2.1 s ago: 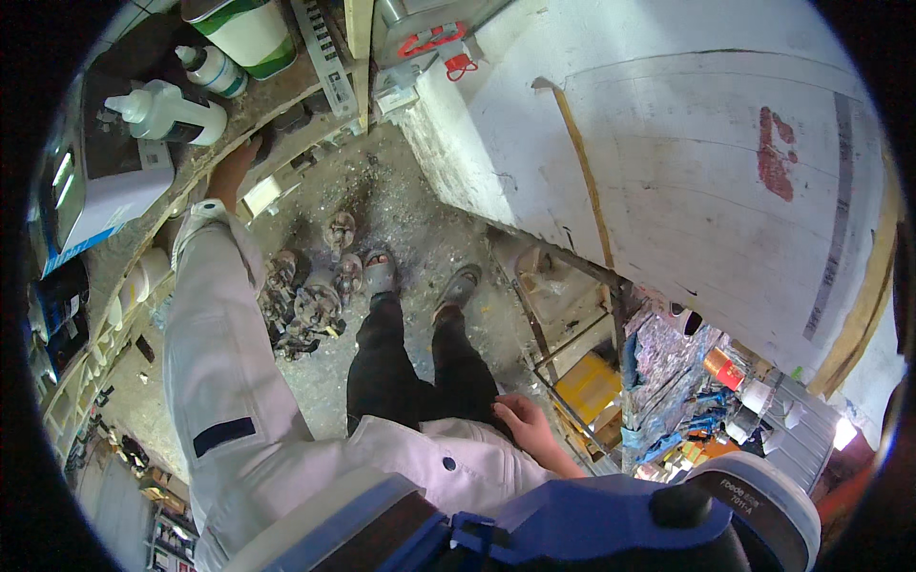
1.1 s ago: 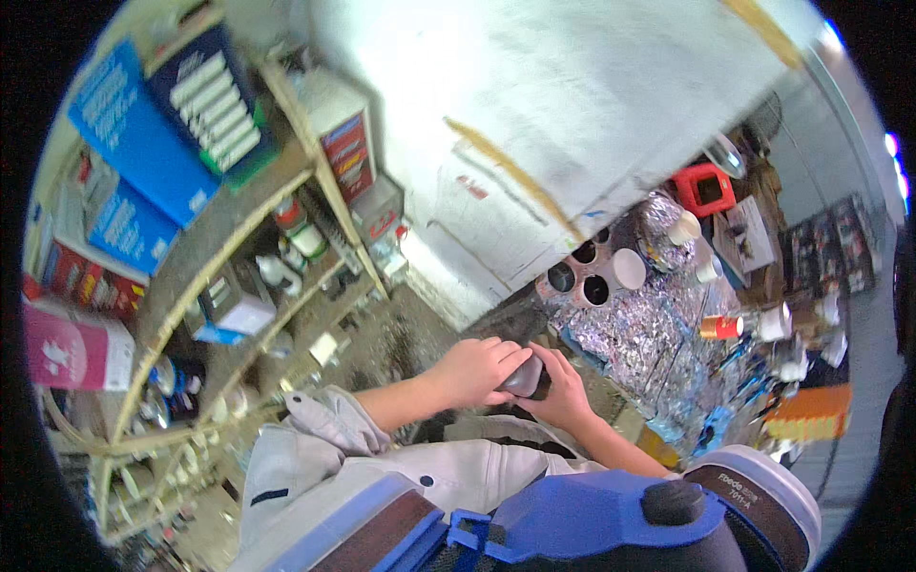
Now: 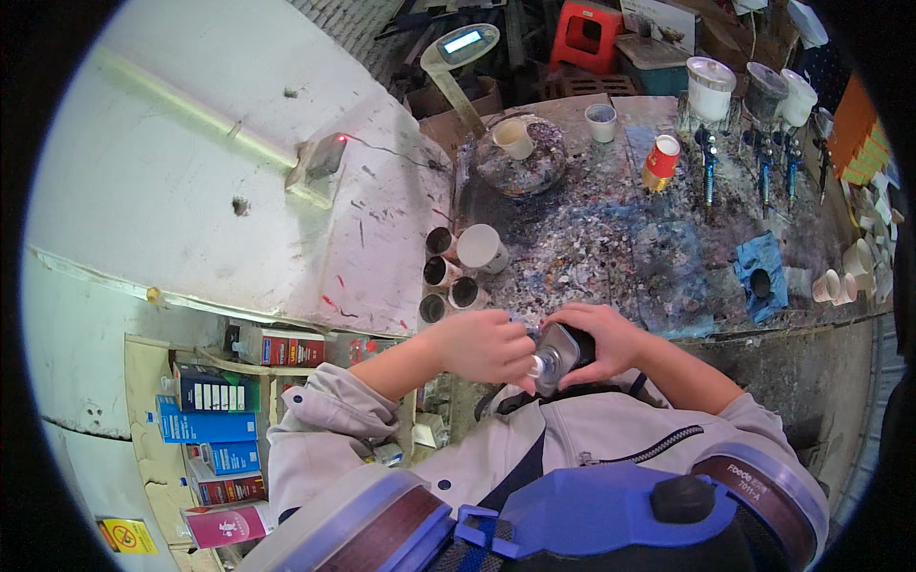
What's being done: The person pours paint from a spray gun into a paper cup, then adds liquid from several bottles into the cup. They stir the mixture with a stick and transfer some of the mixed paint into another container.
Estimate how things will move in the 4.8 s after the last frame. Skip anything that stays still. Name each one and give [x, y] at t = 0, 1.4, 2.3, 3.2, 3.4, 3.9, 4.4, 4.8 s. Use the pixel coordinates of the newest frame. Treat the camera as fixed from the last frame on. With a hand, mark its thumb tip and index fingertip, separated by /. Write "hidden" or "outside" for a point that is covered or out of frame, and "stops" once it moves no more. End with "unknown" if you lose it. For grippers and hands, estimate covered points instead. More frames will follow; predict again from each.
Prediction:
small metal can with black label: [564, 352] [630, 258] [694, 274] [573, 120] [558, 105] [545, 98] [536, 99] [533, 100]
small white can cap: [534, 368] [589, 244] [507, 58] [467, 378] [461, 442] [496, 511] [503, 510] [509, 506]
left hand: [525, 382]/[513, 358] [590, 227]/[576, 257] [512, 60]/[497, 57] [466, 381]/[466, 386] [460, 441]/[467, 445] [495, 505]/[501, 515] [513, 499]/[515, 509] [512, 501]/[514, 511]
right hand: [562, 388]/[545, 326] [613, 281]/[637, 232] [683, 286]/[707, 248] [570, 141]/[580, 105] [554, 123]/[557, 85] [545, 115]/[537, 76] [541, 117]/[527, 80] [539, 114]/[521, 80]

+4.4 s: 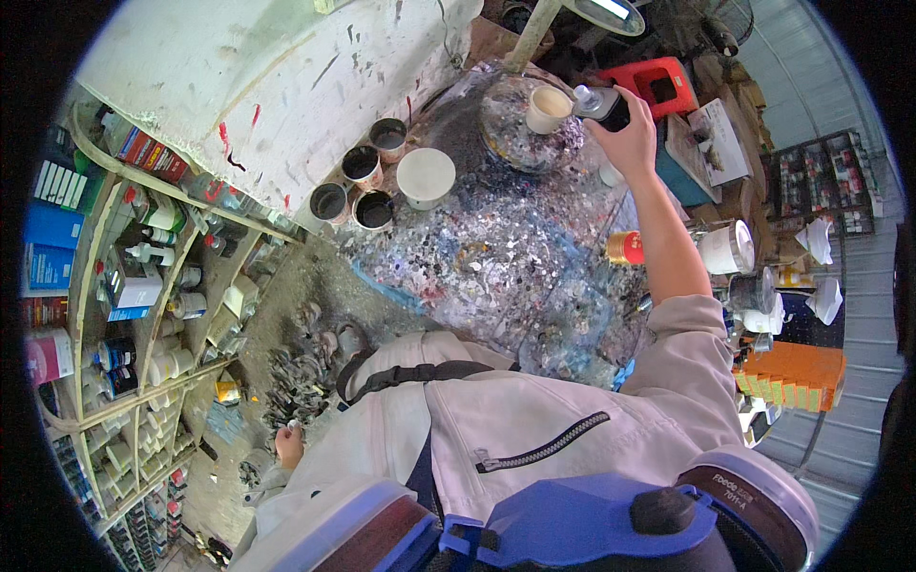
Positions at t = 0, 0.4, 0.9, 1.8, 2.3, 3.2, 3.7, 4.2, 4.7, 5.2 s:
small metal can with black label: [604, 106] [601, 104] [598, 104] [601, 100] [604, 103] [498, 266] [485, 262] [479, 264] [512, 381] [487, 462]
small white can cap: [282, 429] [290, 428] [293, 430] [294, 432] [283, 421] [434, 249] [426, 239] [442, 223] hidden hidden
left hand: [296, 422]/[294, 433] [294, 424]/[293, 434] [296, 427]/[294, 435] [296, 429]/[295, 437] [284, 415]/[285, 426] [440, 254]/[418, 260] [436, 240]/[409, 247] [444, 229]/[427, 209] [479, 316]/[473, 303] [449, 505]/[460, 502]
right hand: [590, 120]/[616, 86] [592, 117]/[613, 82] [590, 120]/[607, 80] [591, 116]/[614, 79] [592, 117]/[618, 83] [456, 290]/[486, 238] [439, 274]/[469, 234] [438, 262]/[475, 228] [453, 438]/[444, 444] [429, 546]/[426, 542]

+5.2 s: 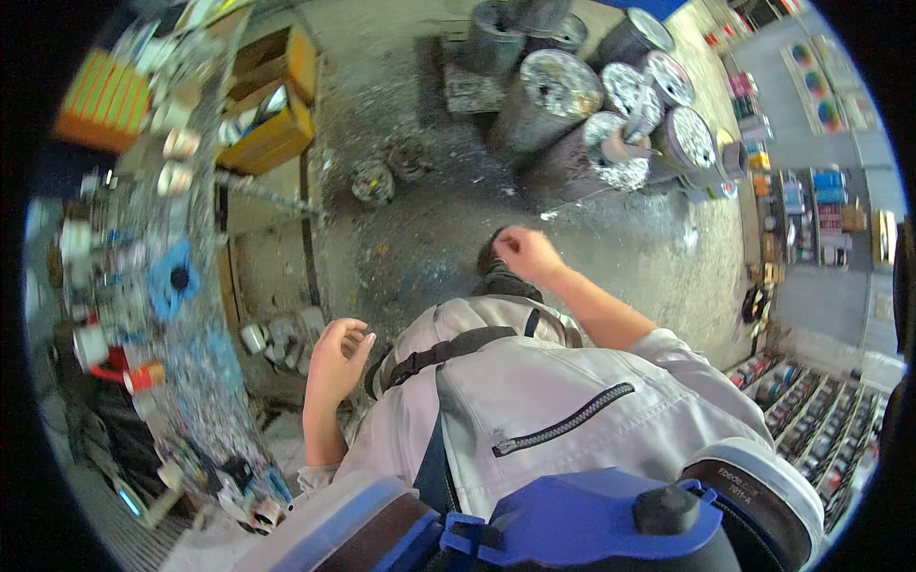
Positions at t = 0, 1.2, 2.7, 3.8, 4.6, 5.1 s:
left hand: [371, 340]/[362, 326] [614, 143]/[612, 140] [594, 127]/[586, 128] [614, 132]/[613, 131] stops
right hand: [499, 246]/[502, 245] [635, 161]/[640, 167] [636, 175]/[627, 179] [642, 152]/[643, 154] [644, 153]/[644, 154] [645, 159]/[645, 157]

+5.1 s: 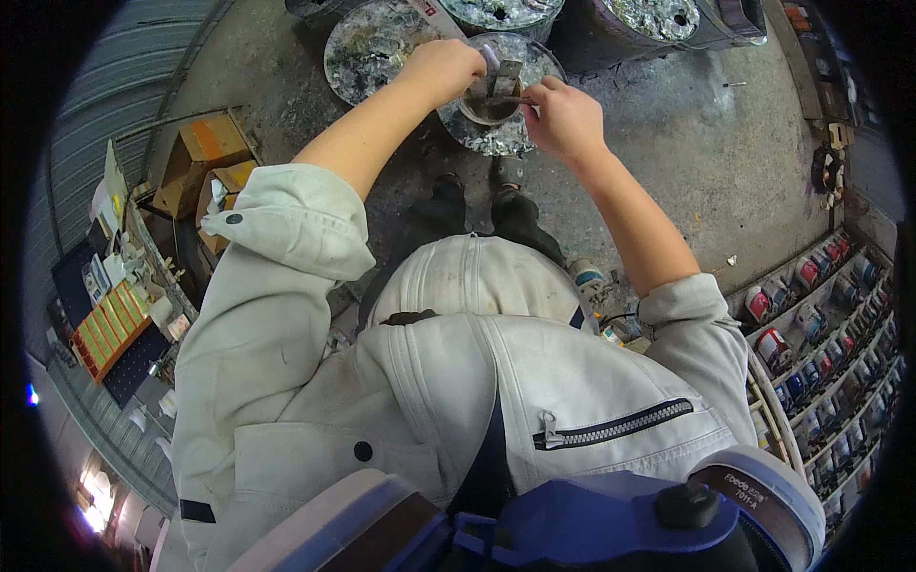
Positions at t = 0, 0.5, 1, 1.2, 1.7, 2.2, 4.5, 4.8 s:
right hand: [529, 104]/[530, 99] [531, 99]/[532, 95] [531, 95]/[534, 88] [533, 94]/[534, 88] [516, 96]/[522, 94] [525, 105]/[532, 103] [506, 104]/[513, 103] [522, 92]/[527, 88]

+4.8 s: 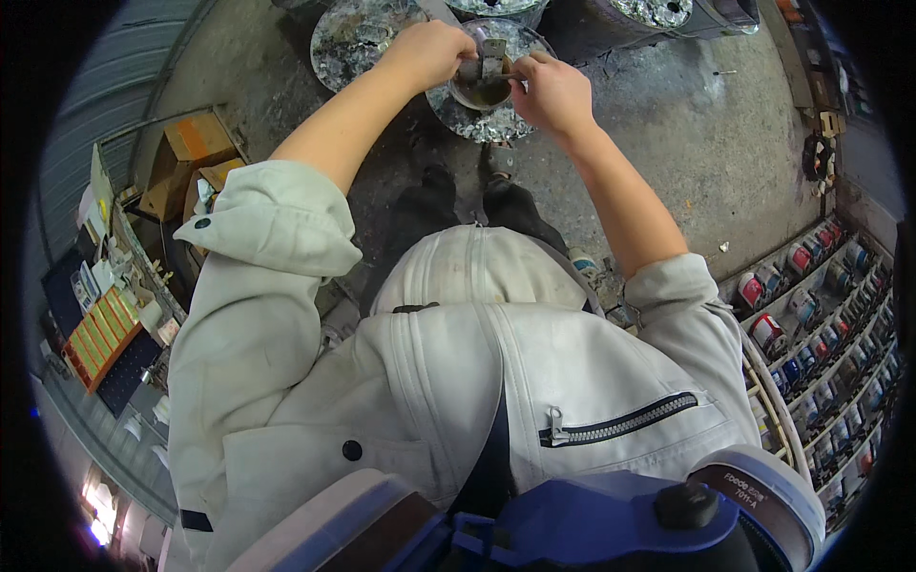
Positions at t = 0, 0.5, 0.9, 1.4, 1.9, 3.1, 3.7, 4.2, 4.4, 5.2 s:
flat metal stirring stick: [471, 69] [470, 68] [472, 68] [472, 66] [473, 71] [473, 68] [480, 69] [473, 73] [469, 72] [416, 93]
thin dark cleaning brush: [502, 77] [518, 64] [498, 77] [517, 67] [502, 88] [487, 84] [490, 83] [495, 83] [493, 80] [525, 85]
left hand: [456, 59]/[468, 53] [455, 58]/[467, 52] [461, 60]/[474, 56] [462, 58]/[474, 52] [463, 61]/[472, 56] [463, 57]/[474, 51] [469, 58]/[476, 53] [462, 64]/[467, 59] [456, 67]/[461, 62] [380, 112]/[378, 111]
right hand: [516, 77]/[520, 73] [526, 74]/[531, 66] [510, 80]/[516, 75] [532, 66]/[534, 58] [515, 88]/[519, 83] [495, 87]/[503, 83] [498, 88]/[505, 86] [507, 88]/[511, 84] [510, 86]/[513, 80] [547, 88]/[551, 84]

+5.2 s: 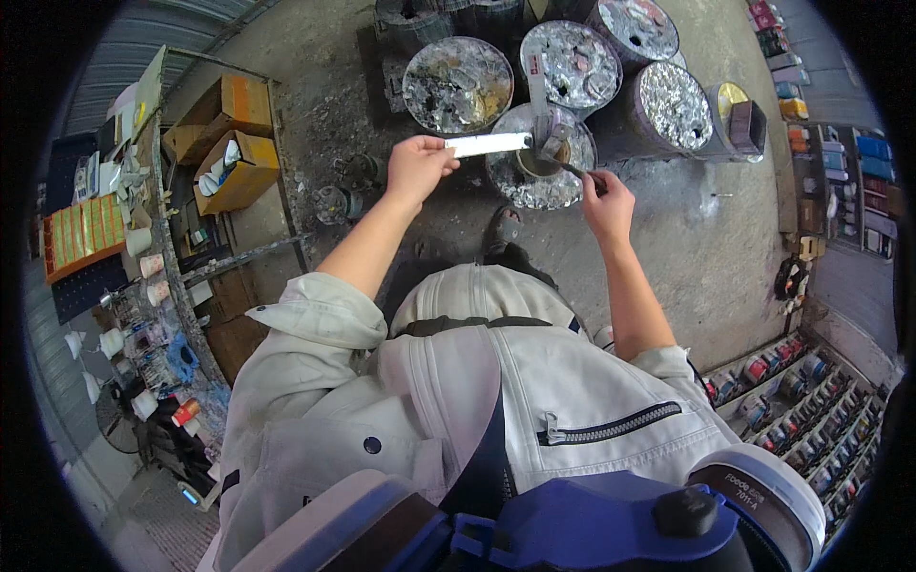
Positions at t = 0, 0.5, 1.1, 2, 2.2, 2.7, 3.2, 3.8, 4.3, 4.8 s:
flat metal stirring stick: [487, 144] [515, 156] [507, 153] [466, 160] [364, 185] [261, 371] [262, 423] [216, 407] [205, 400] [205, 403]
thin dark cleaning brush: [570, 169] [575, 173] [543, 172] [564, 176] [573, 157] hidden hidden hidden hidden hidden
small black round cup: [186, 356] [186, 356] [186, 356] [186, 356] [186, 356] [186, 356] [189, 351] [178, 337] [172, 320] [161, 311]
left hand: [453, 148]/[449, 146] [485, 164]/[485, 162] [476, 161]/[474, 159] [430, 182]/[431, 180] [347, 222]/[350, 220] [280, 391]/[283, 382] [284, 441]/[285, 433] [232, 423]/[235, 420] [221, 417]/[224, 415] [222, 421]/[225, 418]
right hand: [586, 176]/[589, 174] [586, 195]/[583, 190] [570, 192]/[565, 187] [575, 186]/[582, 178] [586, 163]/[603, 149] [287, 283]/[292, 275] [195, 341]/[186, 332] [180, 329]/[174, 325] [184, 319]/[175, 309] [172, 302]/[165, 300]

